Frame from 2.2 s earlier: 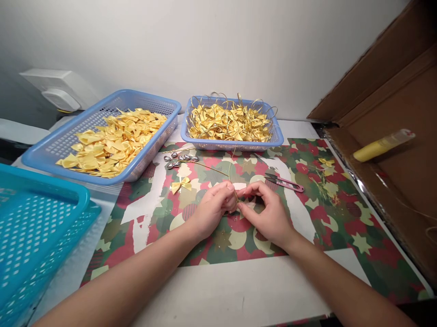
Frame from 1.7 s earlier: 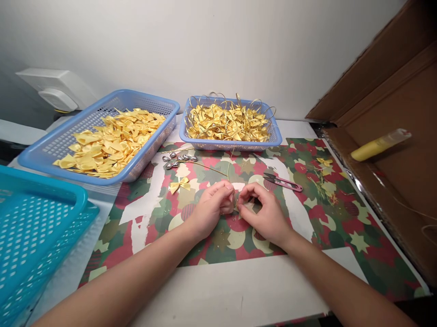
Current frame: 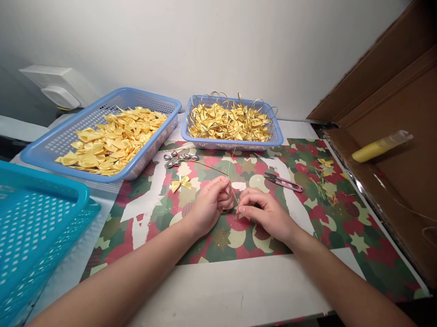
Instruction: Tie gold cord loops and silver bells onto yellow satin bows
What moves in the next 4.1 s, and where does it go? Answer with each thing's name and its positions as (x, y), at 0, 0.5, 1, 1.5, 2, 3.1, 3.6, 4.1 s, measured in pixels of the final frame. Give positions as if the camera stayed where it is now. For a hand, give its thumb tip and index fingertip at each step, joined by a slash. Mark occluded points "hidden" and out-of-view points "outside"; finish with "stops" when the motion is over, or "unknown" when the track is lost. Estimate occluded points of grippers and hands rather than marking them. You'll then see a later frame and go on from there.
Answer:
gold cord: (234, 194) (235, 195) (235, 196) (235, 195) (234, 195) (244, 193) (244, 192) (241, 197)
left hand: (233, 178)/(223, 194) (232, 176)/(223, 192) (230, 174)/(222, 190) (225, 173)/(222, 189) (224, 173)/(222, 189) (256, 206)/(243, 215) (251, 199)/(250, 206) (245, 191)/(241, 200)
right hand: (239, 207)/(241, 218) (244, 208)/(243, 220) (245, 209)/(243, 221) (245, 210)/(244, 221) (247, 211)/(247, 221) (250, 198)/(246, 206) (248, 198)/(247, 209) (242, 205)/(242, 214)

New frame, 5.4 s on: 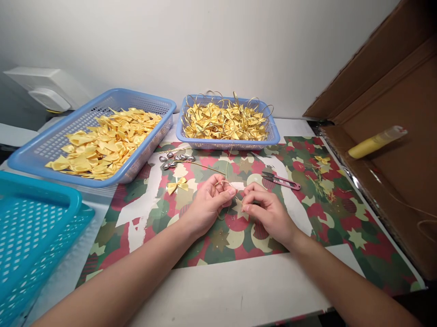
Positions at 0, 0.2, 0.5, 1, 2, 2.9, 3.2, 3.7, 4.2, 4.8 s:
gold cord: (236, 193) (237, 196) (238, 194) (244, 192) (231, 193) (231, 194) (232, 195) (232, 194) (234, 200) (228, 207)
pink thread snips: (281, 181) (281, 181) (281, 181) (281, 181) (279, 180) (249, 198) (249, 197) (250, 197) (271, 175) (274, 177)
left hand: (240, 188)/(225, 184) (239, 187)/(222, 187) (239, 186)/(222, 189) (232, 194)/(245, 185) (237, 194)/(227, 219) (234, 198)/(227, 214) (233, 199)/(228, 216) (234, 200)/(229, 215) (249, 213)/(234, 237) outside/(259, 325)
right hand: (243, 206)/(246, 215) (246, 204)/(249, 212) (252, 202)/(253, 211) (265, 203)/(260, 208) (271, 182)/(281, 175) (253, 195)/(247, 208) (253, 194)/(248, 207) (254, 192)/(250, 205) (270, 176)/(274, 176) (227, 139)/(222, 147)

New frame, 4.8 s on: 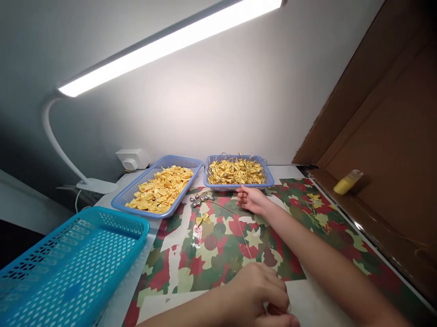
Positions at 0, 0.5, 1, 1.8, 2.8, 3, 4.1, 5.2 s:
gold cord: (242, 232) (289, 218) (311, 214) (254, 224) (270, 218) stops
yellow satin bow: (203, 219) (203, 219) (203, 219) (235, 217) (249, 227) (249, 228) (250, 229) (249, 231)
left hand: (301, 326)/(272, 320) outside outside (234, 217)/(228, 216) (248, 227)/(249, 218) stops
right hand: (238, 183)/(235, 189) (298, 157)/(300, 159) (343, 133)/(333, 143) (253, 227)/(253, 235) (257, 234)/(255, 239) (258, 233)/(255, 240) (258, 235)/(256, 240) (259, 235)/(258, 242)

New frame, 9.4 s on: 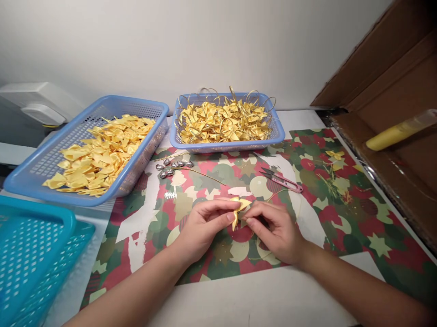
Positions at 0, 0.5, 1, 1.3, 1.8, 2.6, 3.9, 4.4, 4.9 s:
yellow satin bow: (239, 209) (240, 218) (240, 218) (238, 216) (238, 217) (240, 220) (240, 220) (241, 219) (241, 216)
left hand: (237, 215)/(236, 208) (240, 222)/(240, 208) (238, 222)/(240, 207) (236, 222)/(239, 206) (236, 222)/(239, 207) (241, 224)/(245, 209) (241, 219)/(241, 212) (243, 221)/(242, 212) (240, 217)/(240, 206)
right hand: (250, 219)/(246, 225) (249, 225)/(247, 235) (248, 220)/(248, 230) (248, 221)/(250, 231) (249, 221)/(251, 231) (248, 222)/(245, 232) (248, 219)/(244, 229) stops

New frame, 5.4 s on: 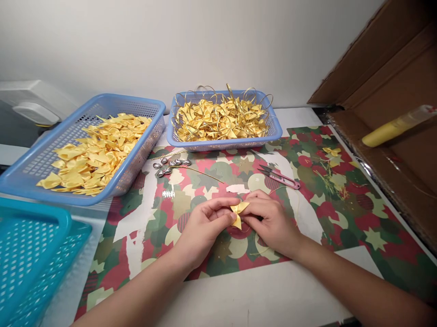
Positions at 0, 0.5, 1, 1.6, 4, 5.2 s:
gold cord: (272, 192) (271, 192) (273, 192) (253, 224) hidden (239, 280)
yellow satin bow: (238, 213) (240, 213) (240, 213) (239, 214) (203, 208) (197, 198)
left hand: (237, 212)/(237, 203) (241, 215)/(239, 204) (241, 214)/(240, 203) (245, 217)/(244, 201) (198, 191)/(201, 190) (204, 267)/(207, 263)
right hand: (244, 212)/(238, 225) (244, 212)/(241, 227) (243, 212)/(239, 224) (243, 210)/(239, 214) unknown

